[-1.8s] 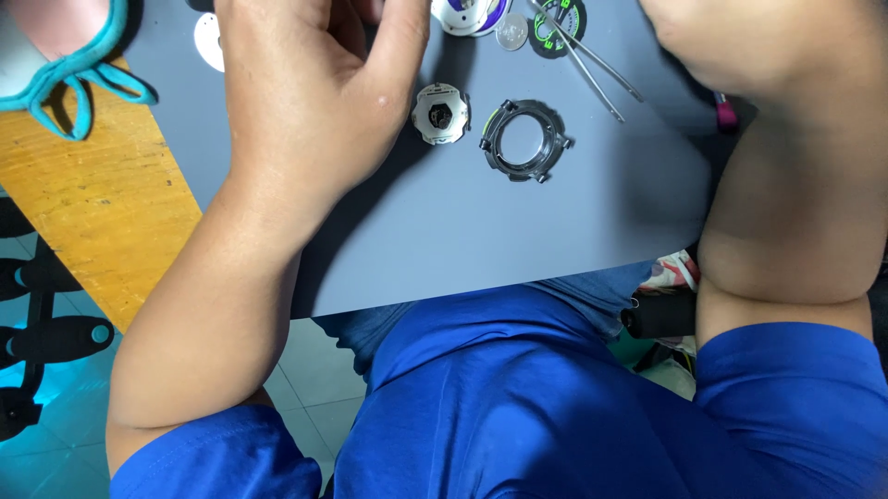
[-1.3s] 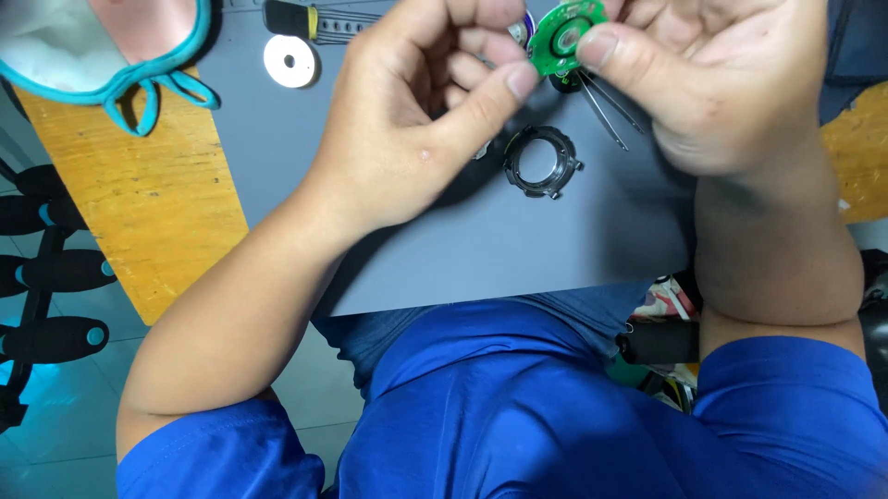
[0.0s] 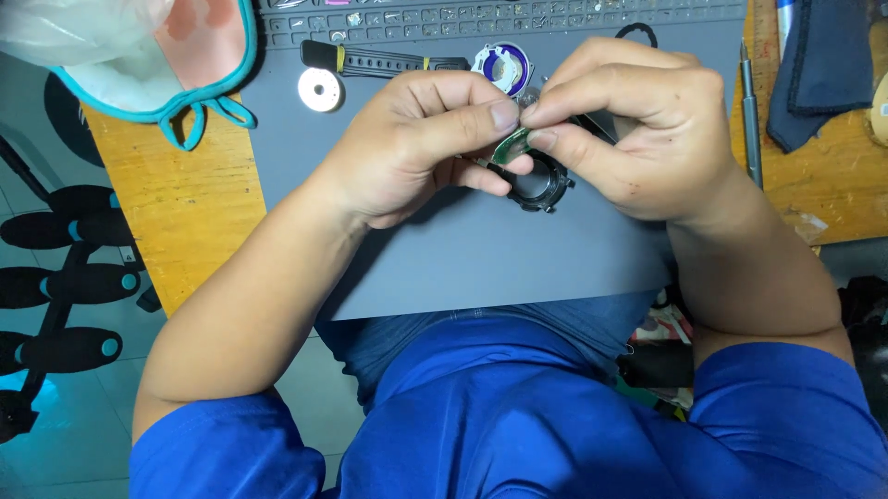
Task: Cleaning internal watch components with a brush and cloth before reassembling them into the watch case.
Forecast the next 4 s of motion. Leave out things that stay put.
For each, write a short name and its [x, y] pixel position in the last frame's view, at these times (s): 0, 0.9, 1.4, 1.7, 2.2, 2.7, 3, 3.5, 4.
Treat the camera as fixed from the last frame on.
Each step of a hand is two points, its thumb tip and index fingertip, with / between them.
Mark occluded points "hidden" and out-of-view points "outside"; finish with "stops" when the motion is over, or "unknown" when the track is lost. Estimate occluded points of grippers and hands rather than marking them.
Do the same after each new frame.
round green circuit board: [511, 146] [526, 131] [497, 97] [488, 80] [505, 110] [537, 113] [531, 111] stops
pink-bristled brush with black handle: [671, 141] [671, 141] [671, 141] [661, 113] [621, 133] [586, 139] [593, 124] [602, 129] [605, 125]
left hand: [510, 116]/[516, 132] [508, 116]/[515, 143] [468, 86]/[500, 93] [457, 74]/[496, 78] [473, 101]/[515, 111] [494, 99]/[513, 119] [494, 96]/[517, 112] [492, 93]/[505, 114] [496, 93]/[505, 120]

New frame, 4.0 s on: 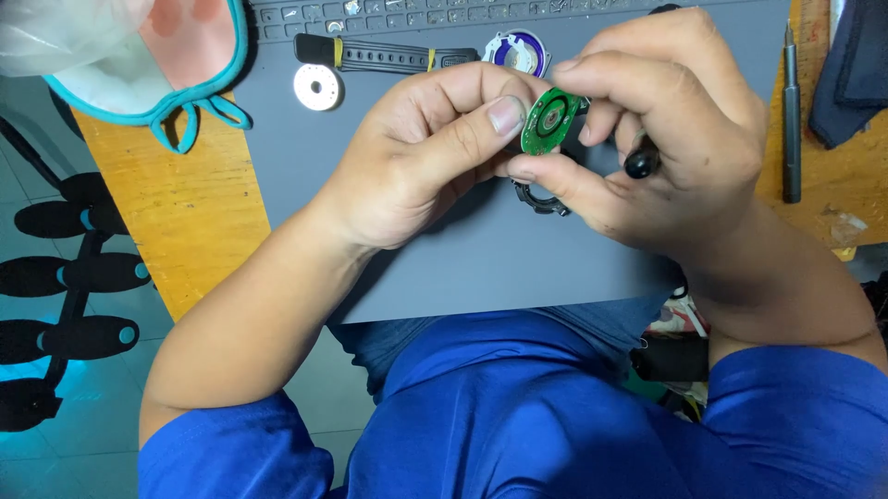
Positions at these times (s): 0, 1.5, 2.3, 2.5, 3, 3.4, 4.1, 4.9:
round green circuit board: [549, 121] [545, 117] [550, 113] [549, 113] [551, 105] [546, 102] [540, 86] [531, 83]
pink-bristled brush with black handle: [641, 161] [628, 161] [630, 154] [635, 152] [634, 145] [607, 152] [613, 149] [693, 113]
left hand: [512, 113]/[522, 140] [511, 112]/[512, 135] [510, 109]/[516, 139] [504, 109]/[524, 126] [502, 102]/[532, 109] [527, 129]/[534, 117] [508, 101]/[534, 78] [501, 100]/[508, 67]
right hand: [499, 152]/[567, 75] [502, 134]/[551, 74] [520, 131]/[557, 67] [518, 128]/[561, 64] [516, 126]/[565, 58] [531, 102]/[555, 64] [540, 87]/[563, 59] [636, 89]/[607, 60]

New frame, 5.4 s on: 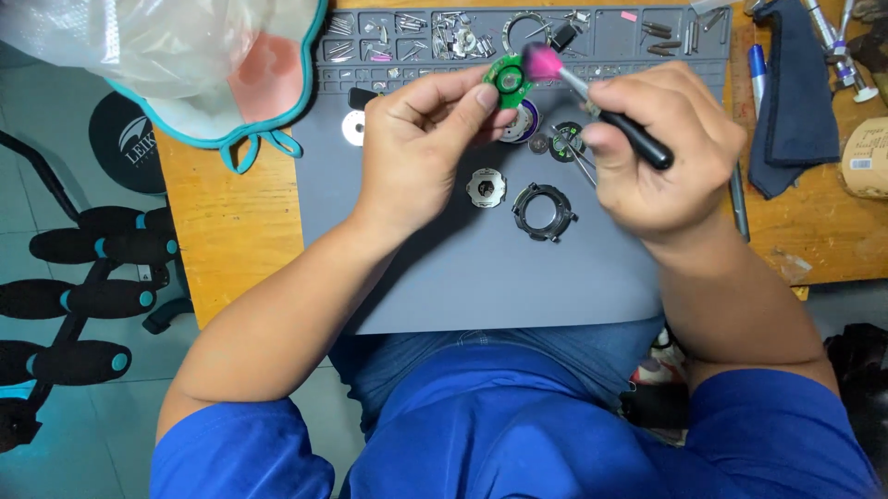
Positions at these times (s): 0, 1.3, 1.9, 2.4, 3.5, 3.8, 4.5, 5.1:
round green circuit board: [509, 80] [508, 70] [519, 90] [530, 113] [532, 120] [530, 120] [512, 89] [544, 117]
pink-bristled brush with black handle: [602, 108] [584, 123] [604, 126] [627, 129] [647, 136] [649, 137] [610, 137] [634, 129]
left hand: [490, 99]/[497, 74] [489, 92]/[496, 70] [503, 108]/[510, 86] [515, 130]/[525, 109] [522, 151]/[528, 112] [513, 138]/[525, 105] [501, 105]/[504, 79] [533, 148]/[536, 111]
right hand: [587, 142]/[595, 98] [562, 149]/[572, 108] [557, 146]/[561, 111] [602, 131]/[596, 107] [628, 140]/[618, 117] [618, 145]/[621, 112] [576, 143]/[573, 116] [569, 106]/[609, 107]

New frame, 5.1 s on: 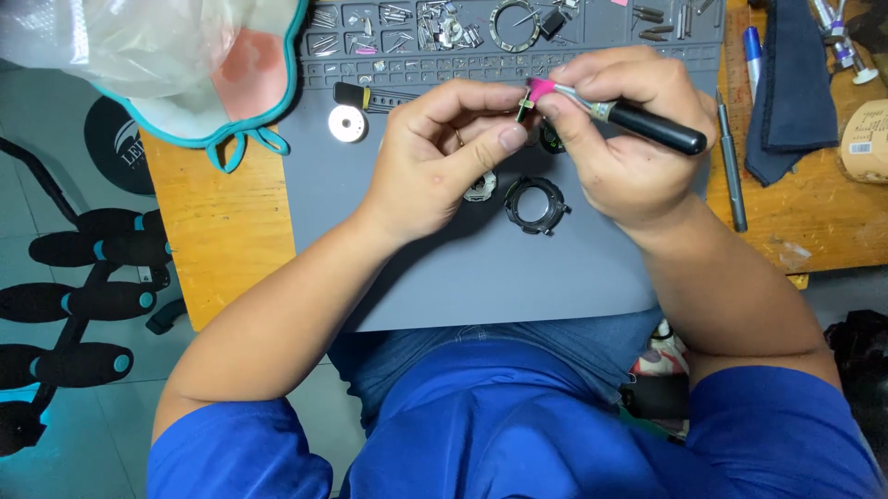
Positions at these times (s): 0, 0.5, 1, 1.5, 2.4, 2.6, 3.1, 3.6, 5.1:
round green circuit board: [524, 104] [509, 95] [509, 94] [501, 78] [493, 74] [495, 80] [508, 90] [504, 119] [496, 78]
pink-bristled brush with black handle: [615, 114] [603, 132] [587, 151] [579, 127] [550, 173] [540, 176] [597, 135] [607, 123] [562, 154]
left hand: [514, 137]/[516, 99] [505, 125]/[506, 86] [496, 118]/[504, 83] [486, 96]/[493, 59] [480, 93]/[493, 51] [480, 97]/[491, 54] [498, 117]/[506, 70] [494, 113]/[523, 80] [481, 99]/[494, 60]
right hand: [548, 92]/[588, 91] [550, 111]/[581, 106] [524, 141]/[540, 131] [509, 123]/[522, 115] [503, 145]/[510, 139] [497, 147]/[502, 144] [534, 133]/[554, 117] [544, 108]/[565, 99] [510, 137]/[524, 123]

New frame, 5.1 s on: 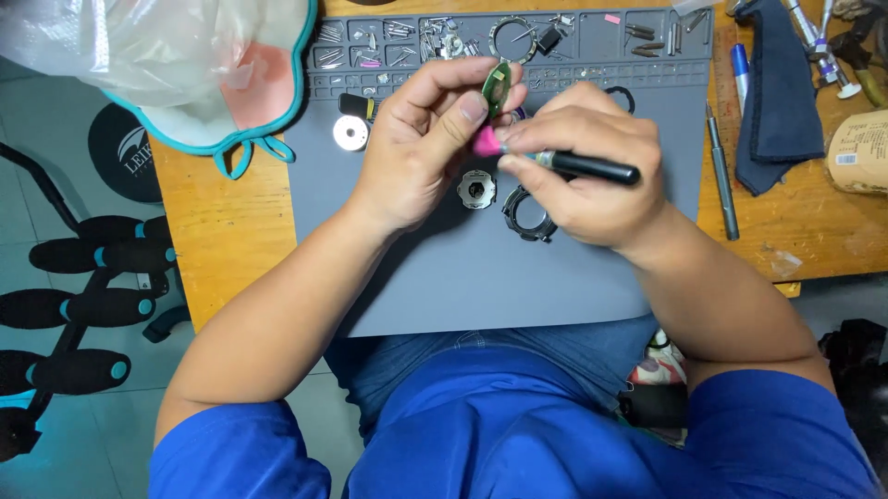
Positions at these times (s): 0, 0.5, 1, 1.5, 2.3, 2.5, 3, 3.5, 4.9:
round green circuit board: [495, 89] [510, 99] [509, 108] [505, 96] [503, 95] [502, 91] [508, 98] [500, 88] hidden
pink-bristled brush with black handle: [558, 161] [591, 147] [614, 139] [594, 146] [626, 98] [594, 123] [593, 149] [594, 140] [560, 145]
left hand: [481, 109]/[493, 72] [491, 117]/[508, 82] [492, 116]/[510, 81] [482, 108]/[500, 72] [485, 107]/[501, 75] [484, 110]/[502, 74] [492, 114]/[507, 83] [492, 112]/[501, 78] [512, 130]/[518, 75]
right hand: [508, 145]/[522, 131] [520, 146]/[534, 139] [534, 131]/[550, 126] [524, 132]/[540, 121] [556, 92]/[577, 81] [543, 112]/[562, 96] [533, 138]/[554, 120] [538, 133]/[554, 118] [520, 119]/[521, 131]

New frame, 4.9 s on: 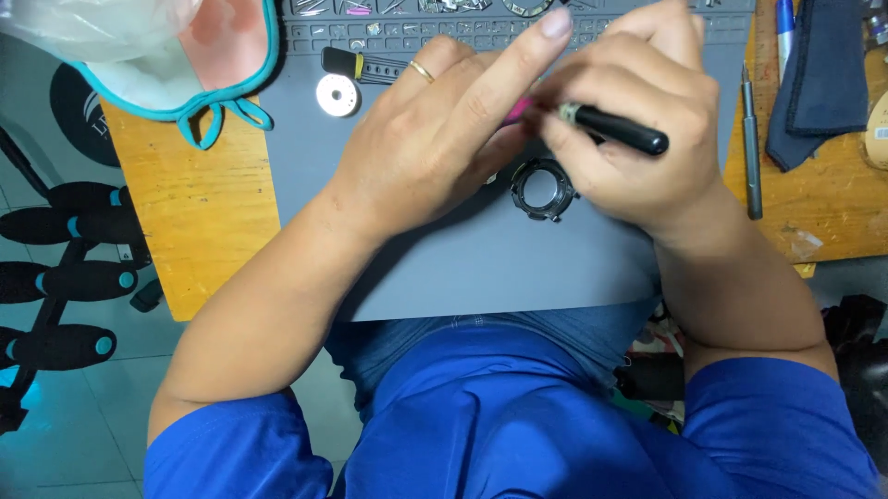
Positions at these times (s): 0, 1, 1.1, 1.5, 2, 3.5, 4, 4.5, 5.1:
round green circuit board: hidden [531, 113] [533, 112] [539, 111] [539, 107] [536, 92] [543, 129] [543, 147] [487, 202]
pink-bristled brush with black handle: [583, 118] [601, 125] [575, 144] [610, 105] [613, 99] [691, 144] [691, 144] [691, 144] hidden
dark blue-grey cloth: [819, 78] [819, 78] [819, 78] [819, 78] [819, 78] [848, 87] [777, 79] [636, 64] [521, 129]
left hand: [530, 99]/[546, 30] [540, 111]/[555, 41] [536, 113]/[559, 44] [539, 112]/[567, 52] [539, 110]/[566, 45] [533, 115]/[548, 49] [537, 144]/[566, 92] [541, 170]/[541, 119] [530, 193]/[514, 158]
right hand: [541, 86]/[542, 102] [540, 97]/[548, 114] [530, 113]/[539, 122] [560, 91]/[560, 101] [558, 82]/[563, 93] [846, 134]/[847, 109] unknown

